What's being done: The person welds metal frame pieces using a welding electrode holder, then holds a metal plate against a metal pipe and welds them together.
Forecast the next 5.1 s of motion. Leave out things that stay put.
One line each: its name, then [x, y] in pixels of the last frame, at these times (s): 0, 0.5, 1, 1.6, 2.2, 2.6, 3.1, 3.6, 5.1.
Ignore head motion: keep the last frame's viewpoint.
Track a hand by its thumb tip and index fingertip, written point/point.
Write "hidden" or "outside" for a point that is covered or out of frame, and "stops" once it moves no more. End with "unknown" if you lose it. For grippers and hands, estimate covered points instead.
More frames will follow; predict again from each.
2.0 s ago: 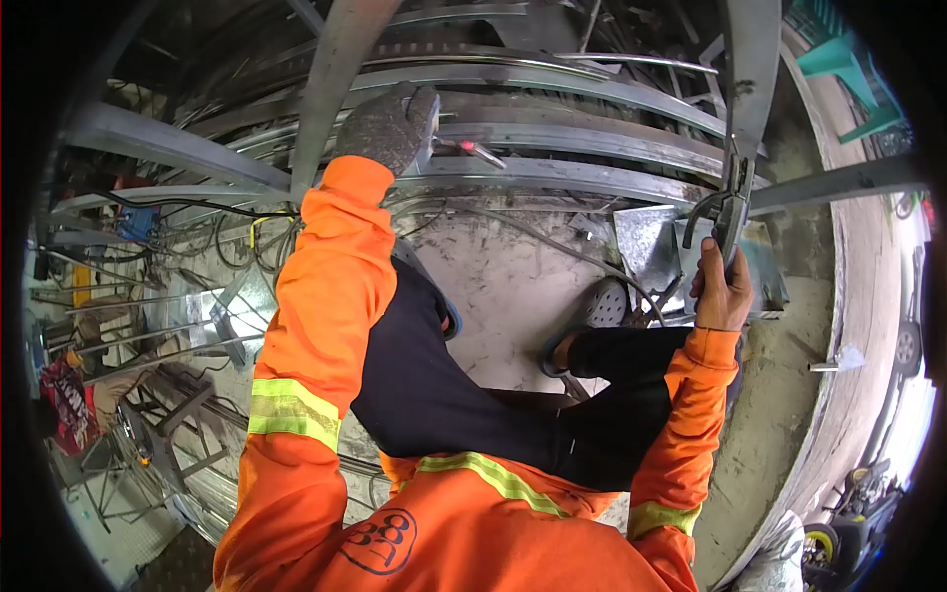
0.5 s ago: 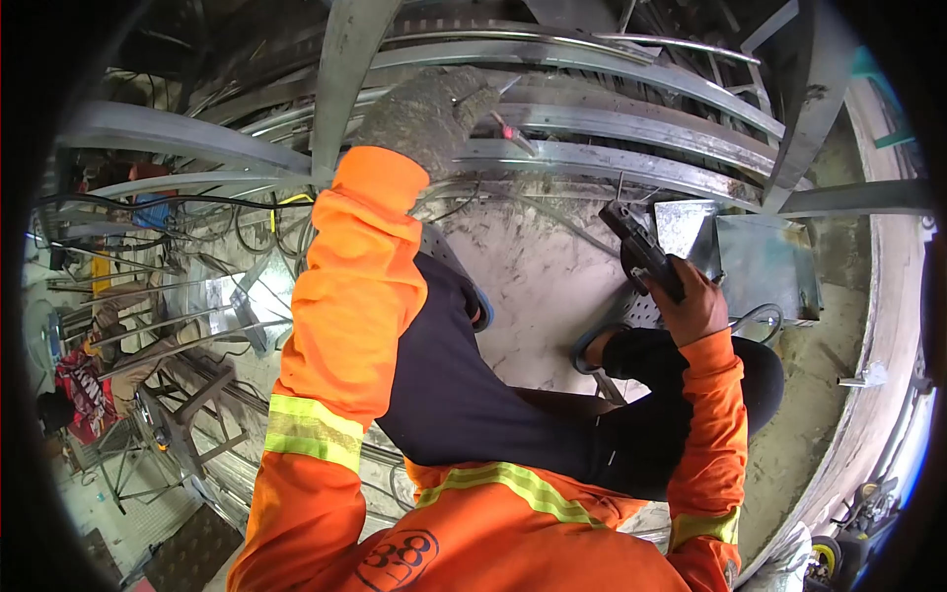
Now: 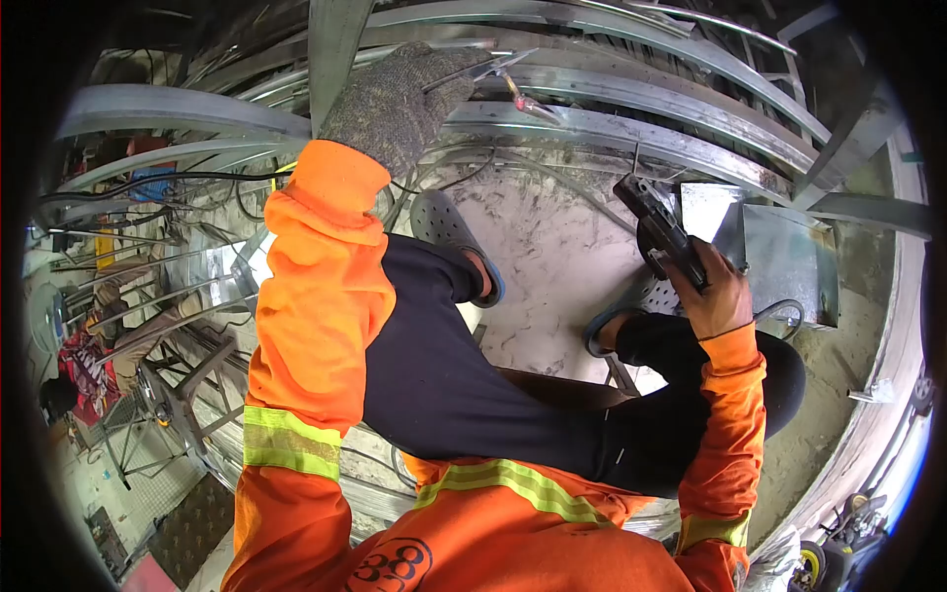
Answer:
black welding electrode holder: [660, 229] [648, 235] [714, 203] [761, 207] [760, 208] [760, 209] [729, 174] [638, 202] [586, 194]
metal trowel plate with pipe handle: [496, 70] [506, 74] [531, 67] [533, 56] [517, 49] [499, 63] [499, 75] [505, 102] [517, 86]
left hand: [447, 94]/[462, 63] [488, 95]/[496, 61] [478, 91]/[510, 60] [501, 68]/[494, 42] [481, 77]/[520, 48] [493, 78]/[496, 47] [486, 88]/[500, 58] [491, 101]/[489, 57] [507, 79]/[519, 30]
right hand: [673, 269]/[692, 241] [663, 274]/[677, 247] [710, 231]/[725, 235] [749, 217]/[755, 232] [744, 218]/[750, 227] [749, 214]/[750, 226] [713, 207]/[731, 206] [622, 250]/[647, 232] [586, 235]/[606, 210]

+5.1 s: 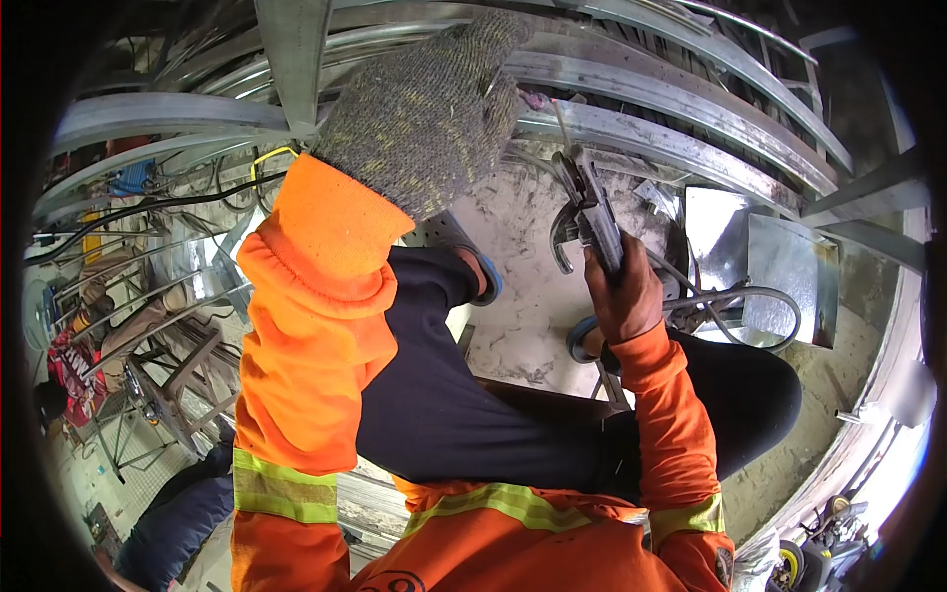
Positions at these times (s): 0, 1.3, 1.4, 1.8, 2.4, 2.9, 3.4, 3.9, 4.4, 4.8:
black welding electrode holder: [592, 212] [574, 208] stops
left hand: [510, 86]/[530, 21] [506, 97]/[507, 50] [507, 95]/[502, 47] [508, 99]/[512, 44] [471, 110]/[496, 55] [510, 95]/[527, 34] unknown

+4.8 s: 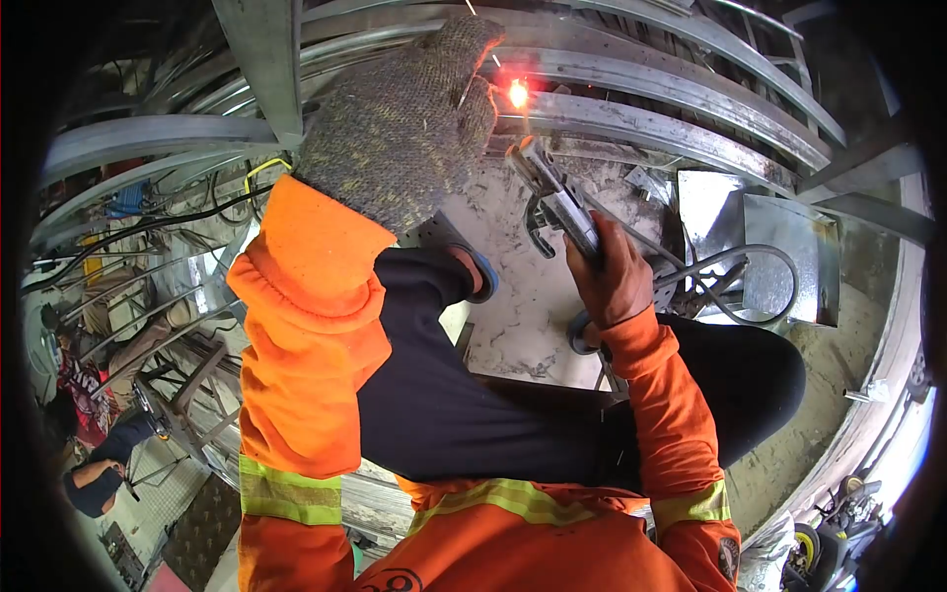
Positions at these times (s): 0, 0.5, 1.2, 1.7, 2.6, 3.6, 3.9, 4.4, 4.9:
left hand: [477, 93]/[482, 36] [480, 88]/[495, 36] [500, 89]/[509, 35] [493, 98]/[495, 42] [492, 91]/[510, 23] [472, 115]/[484, 94] [486, 100]/[484, 71] [487, 108]/[488, 38] [476, 108]/[487, 74]

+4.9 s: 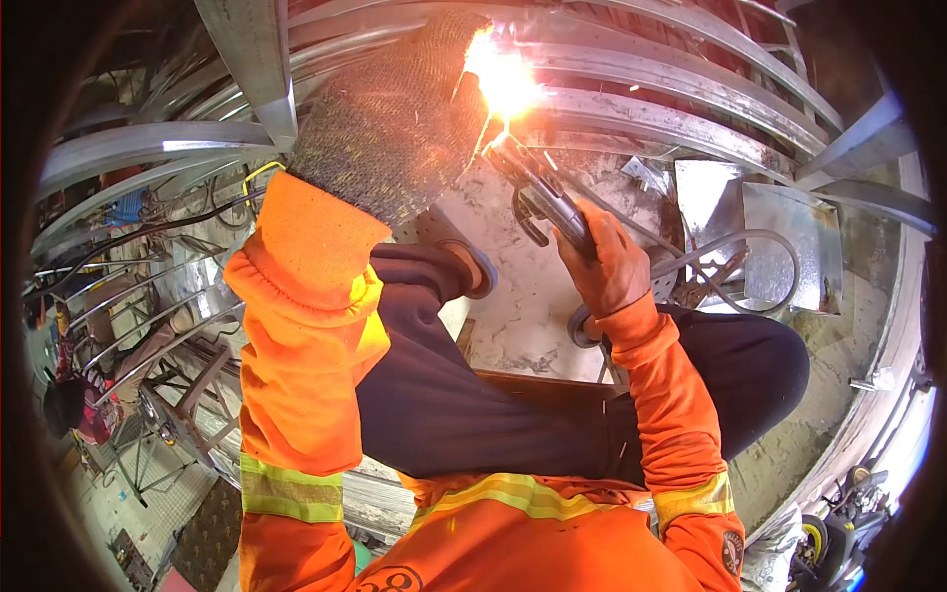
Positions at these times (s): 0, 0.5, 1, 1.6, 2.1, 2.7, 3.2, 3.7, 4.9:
black welding electrode holder: [545, 198] [542, 196] [542, 197] [541, 197] [540, 193] [542, 197] [539, 192] hidden [824, 336]
metal trowel plate with pipe handle: [491, 87] [490, 88] [491, 87] [489, 89] [492, 88] [493, 90] [494, 91] [494, 89] [447, 162]
left hand: [461, 102]/[471, 67] [475, 78]/[493, 12] [475, 84]/[484, 29] [468, 100]/[487, 47] [474, 101]/[469, 47] [473, 75]/outside [473, 87]/[493, 10] [481, 105]/[484, 50] [221, 216]/[253, 154]

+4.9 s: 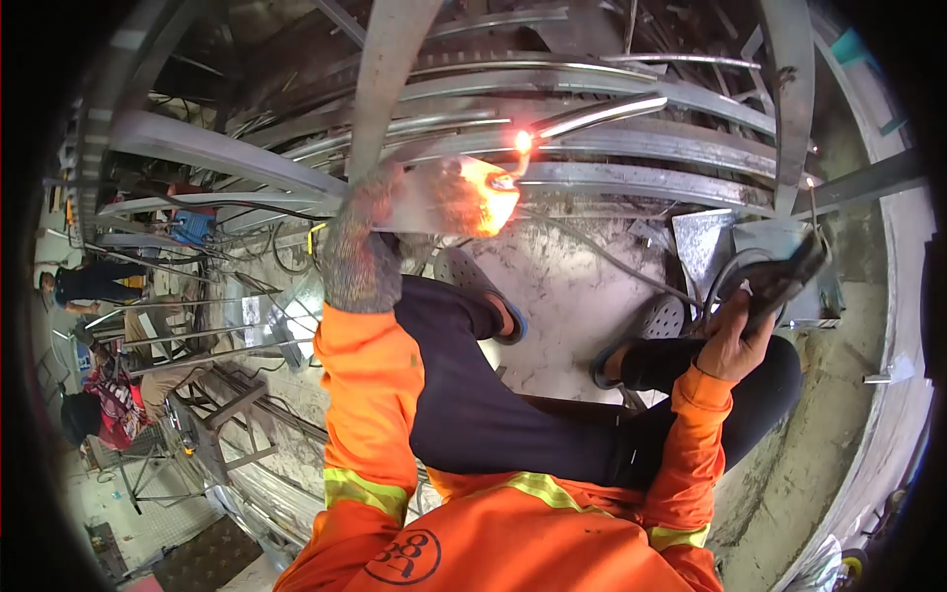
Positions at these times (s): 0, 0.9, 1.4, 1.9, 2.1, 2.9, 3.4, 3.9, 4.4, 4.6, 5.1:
black welding electrode holder: [781, 284] [753, 262] [750, 265] [739, 262] [742, 266] [719, 259] [718, 258] [728, 253] [696, 243] [660, 231] [605, 214]
metal trowel plate with pipe handle: [496, 185] [598, 219] [612, 239] [533, 247] [534, 205] [510, 185] [513, 183] [520, 172] [509, 177] [504, 176] [497, 183]
left hand: [371, 190]/[385, 169] [345, 266]/[381, 226] [359, 266]/[399, 235] [354, 211]/[418, 201] [412, 117]/[437, 157] [461, 96]/[462, 143] [467, 95]/[471, 140] [476, 86]/[477, 135] [463, 92]/[466, 138] [474, 105]/[456, 139] [434, 103]/[429, 123]
right hand: [743, 294]/[744, 290] [720, 284]/[725, 274] [720, 283]/[727, 273] [709, 289]/[729, 280] [717, 288]/[732, 278] [698, 286]/[717, 273] [698, 286]/[714, 274] [699, 280]/[706, 275] [673, 270]/[685, 267] [654, 259]/[656, 257] [611, 228]/[595, 245]

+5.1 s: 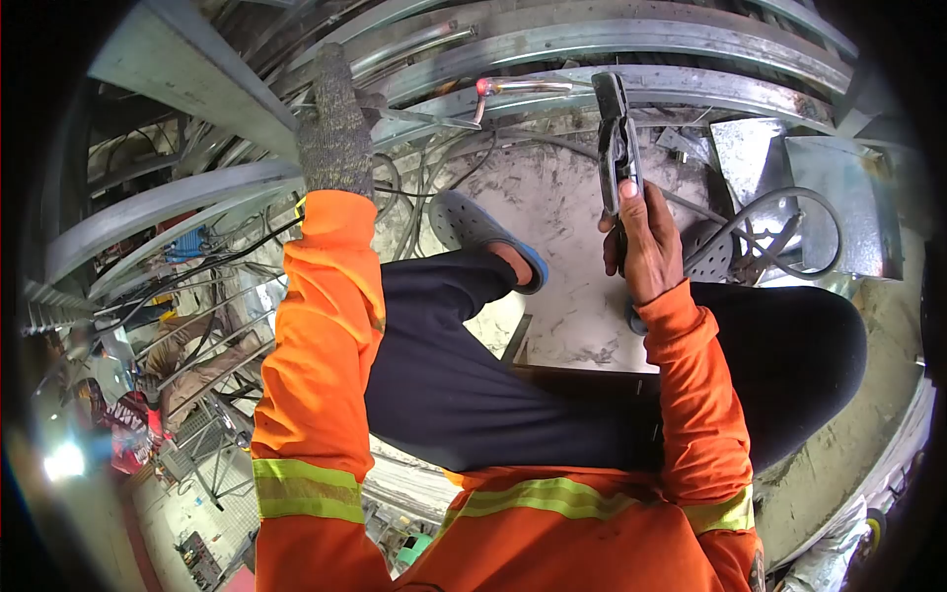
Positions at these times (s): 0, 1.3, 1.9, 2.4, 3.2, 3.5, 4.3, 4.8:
black welding electrode holder: [618, 152] [639, 132] [605, 149] [648, 136] [607, 144] [603, 144] [581, 133] [572, 131]
metal trowel plate with pipe handle: [459, 123] [463, 121] [459, 133] [480, 121] [477, 143] [480, 142] [474, 132] [472, 133]
left hand: [330, 55]/[346, 75] [365, 64]/[314, 69] [380, 154]/[362, 129] [406, 152]/[392, 144] [426, 170]/[399, 167] [427, 170]/[394, 170] [423, 159]/[396, 152] [417, 165]/[391, 143]
right hand: [630, 179]/[610, 196] [638, 168]/[623, 186] [610, 184]/[595, 204] [652, 169]/[632, 192] [611, 180]/[603, 198] [607, 179]/[600, 197] [588, 167]/[589, 180] [578, 167]/[583, 172]

